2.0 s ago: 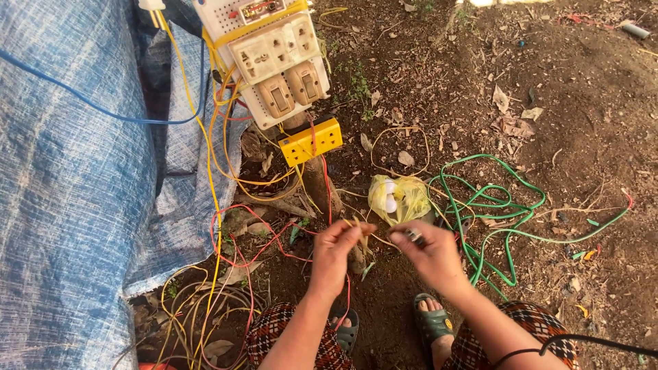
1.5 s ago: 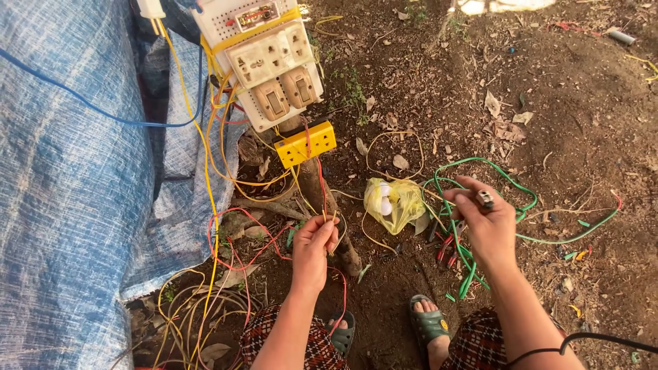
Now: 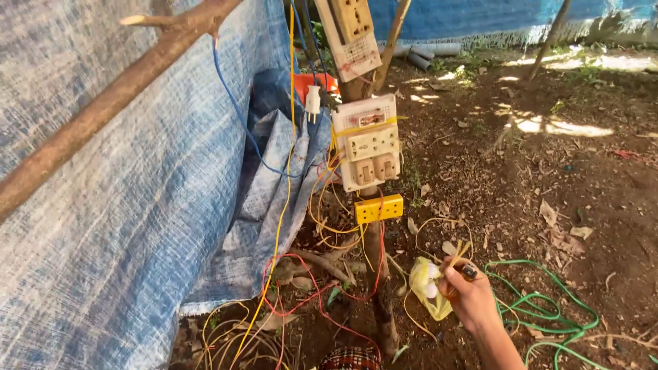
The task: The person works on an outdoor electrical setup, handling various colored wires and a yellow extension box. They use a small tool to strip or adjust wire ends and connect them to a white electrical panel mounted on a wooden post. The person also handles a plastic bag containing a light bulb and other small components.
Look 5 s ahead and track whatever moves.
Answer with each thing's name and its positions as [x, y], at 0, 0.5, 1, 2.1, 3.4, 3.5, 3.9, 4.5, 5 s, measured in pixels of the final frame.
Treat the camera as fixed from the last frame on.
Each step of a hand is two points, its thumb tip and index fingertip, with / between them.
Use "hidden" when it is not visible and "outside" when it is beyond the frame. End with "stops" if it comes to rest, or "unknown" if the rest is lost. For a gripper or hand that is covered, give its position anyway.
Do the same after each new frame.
yellow twin-core wire: [452, 262] [458, 267] [455, 242] [381, 260] [409, 181] [408, 180] [411, 178] [402, 177] [400, 184]
dark lighter with metal top: [467, 271] [476, 278] [484, 252] [413, 268] [431, 184] [430, 184] [433, 185] [427, 185] [425, 183]
right hand: [448, 271]/[445, 271] [456, 274]/[456, 277] [459, 255]/[453, 253] [384, 265]/[380, 264] [414, 177]/[409, 179] [412, 177]/[407, 180] [410, 181]/[409, 177] [404, 183]/[404, 175] [404, 184]/[403, 178]

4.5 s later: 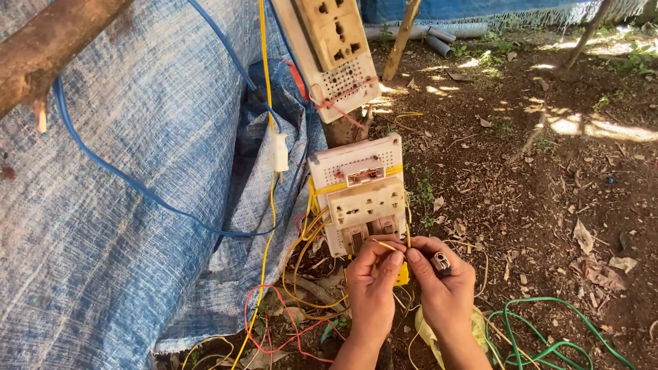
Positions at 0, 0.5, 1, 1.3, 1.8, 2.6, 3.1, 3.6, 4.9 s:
yellow twin-core wire: [405, 253] [402, 259] [403, 266] [406, 271] [406, 267] [418, 265] [428, 260] [419, 241] [412, 234]
dark lighter with metal top: [440, 262] [437, 256] [442, 266] [449, 279] [459, 271] [477, 266] [473, 257] [439, 201] [409, 184]
left hand: [400, 252]/[405, 253] [393, 252]/[398, 251] [388, 253]/[399, 258] [379, 251]/[390, 258] [369, 246]/[377, 246] [423, 270]/[418, 260] [429, 264]/[426, 261] [430, 271]/[422, 238] [416, 257]/[409, 231]
right hand: [408, 256]/[409, 243] [408, 254]/[407, 243] [413, 257]/[411, 256] [430, 267]/[424, 266] [442, 256]/[437, 258] [452, 253]/[453, 251] [437, 242]/[450, 219] [425, 193]/[418, 181] [397, 176]/[391, 163]

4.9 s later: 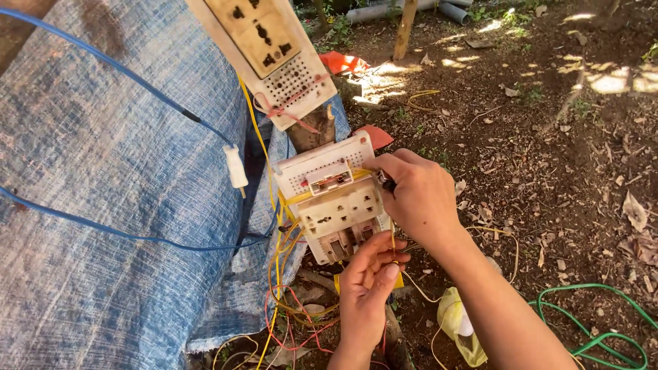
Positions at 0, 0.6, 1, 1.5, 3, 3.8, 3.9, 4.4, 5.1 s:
yellow twin-core wire: [393, 238] [392, 226] [391, 226] [401, 270] [417, 239] [415, 239] [416, 239] [392, 216] [373, 234]
dark lighter with metal top: [388, 184] [394, 172] [393, 173] [412, 241] [403, 164] [401, 171] [399, 171] [396, 167] [380, 178]
left hand: [395, 265]/[391, 235] [393, 266]/[390, 234] [394, 266]/[389, 235] [361, 260]/[349, 242] [376, 260]/[366, 231] [378, 260]/[367, 230] [377, 259]/[364, 227] [373, 227]/[366, 198] [338, 210]/[347, 204]
right hand: [374, 176]/[366, 163] [378, 170]/[372, 164] [371, 171]/[370, 164] [387, 230]/[379, 235] [382, 169]/[378, 166] [380, 179]/[376, 173] [379, 178]/[375, 173] [378, 178]/[373, 177] [367, 185]/[359, 178]

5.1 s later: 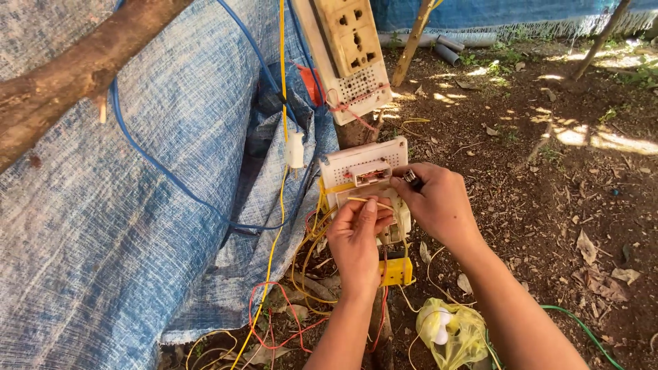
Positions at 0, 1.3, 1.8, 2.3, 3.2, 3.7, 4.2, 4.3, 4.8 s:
yellow twin-core wire: [401, 226] [404, 224] [412, 209] [415, 210] [381, 201] [394, 200] [387, 203] [389, 204] [392, 204]
dark lighter with metal top: [412, 179] [416, 184] [420, 168] [420, 157] [411, 144] stops
left hand: [372, 202]/[380, 198] [366, 175]/[371, 170] [382, 157]/[390, 151] [377, 168]/[380, 170] [346, 149]/[352, 143] [351, 172]/[350, 166] [341, 175]/[342, 169] [342, 175]/[343, 168] [343, 172]/[349, 170]
right hand: [400, 183]/[392, 177] [403, 185]/[400, 165] [395, 170]/[398, 166] [388, 166]/[394, 160] [396, 163]/[393, 156] stops

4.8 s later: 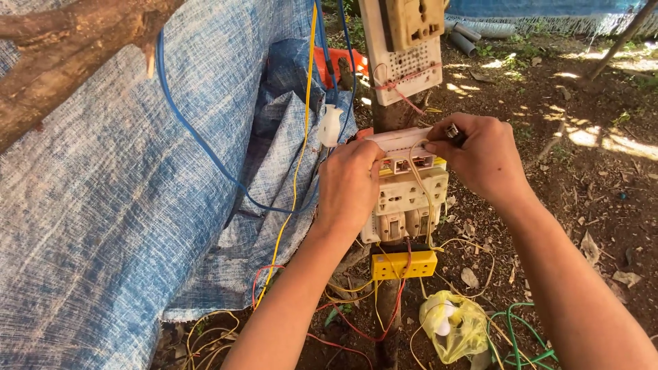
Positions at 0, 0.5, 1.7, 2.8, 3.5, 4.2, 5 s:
yellow twin-core wire: [428, 197] [428, 200] [432, 201] [446, 191] [453, 192] [429, 201] [427, 204]
dark lighter with metal top: [453, 133] [452, 137] [461, 152] [469, 221] [494, 221] [461, 155] [479, 173]
left hand: [376, 160]/[382, 158] [378, 163]/[386, 157] [375, 154]/[378, 159] [383, 151]/[383, 156] [408, 154]/[418, 152] [408, 151]/[420, 147] [408, 152]/[422, 147]
right hand: [433, 153]/[432, 142] [430, 151]/[426, 140] [439, 157]/[433, 148] [449, 213]/[448, 207] [466, 211]/[461, 206] [439, 167]/[436, 159] [463, 176]/[458, 165]

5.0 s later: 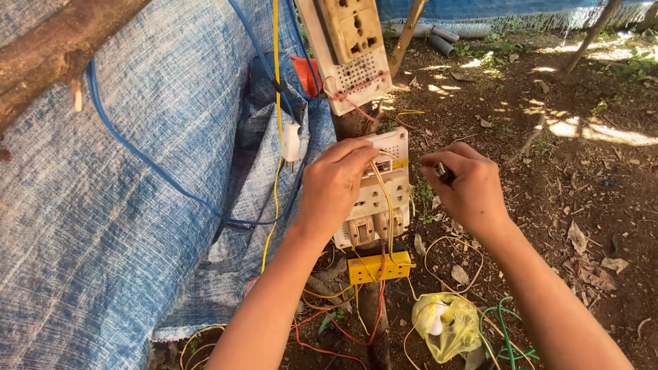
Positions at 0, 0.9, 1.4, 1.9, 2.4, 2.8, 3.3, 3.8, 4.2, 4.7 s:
yellow twin-core wire: [390, 206] [392, 210] [392, 210] [389, 215] [390, 215] [388, 216] [395, 207] [398, 202] [399, 175] [395, 106]
dark lighter with metal top: [442, 172] [394, 156] [414, 146] [411, 149] [413, 152] [411, 152] [404, 151] [406, 154] [428, 172] [428, 100]
left hand: [368, 156]/[380, 151] [372, 160]/[383, 157] [374, 160]/[385, 160] [372, 164]/[384, 164] [372, 163]/[385, 163] [371, 163]/[384, 162] [365, 151]/[375, 150] [362, 148]/[377, 144] [364, 141]/[374, 136] [367, 143]/[365, 138]
right hand: [428, 175]/[422, 164] [400, 165]/[395, 152] [401, 161]/[397, 149] [395, 163]/[393, 153] [394, 165]/[395, 156] [389, 164]/[391, 156] [386, 160]/[386, 151] [391, 159]/[385, 152] [404, 180]/[401, 172] [408, 104]/[410, 104]

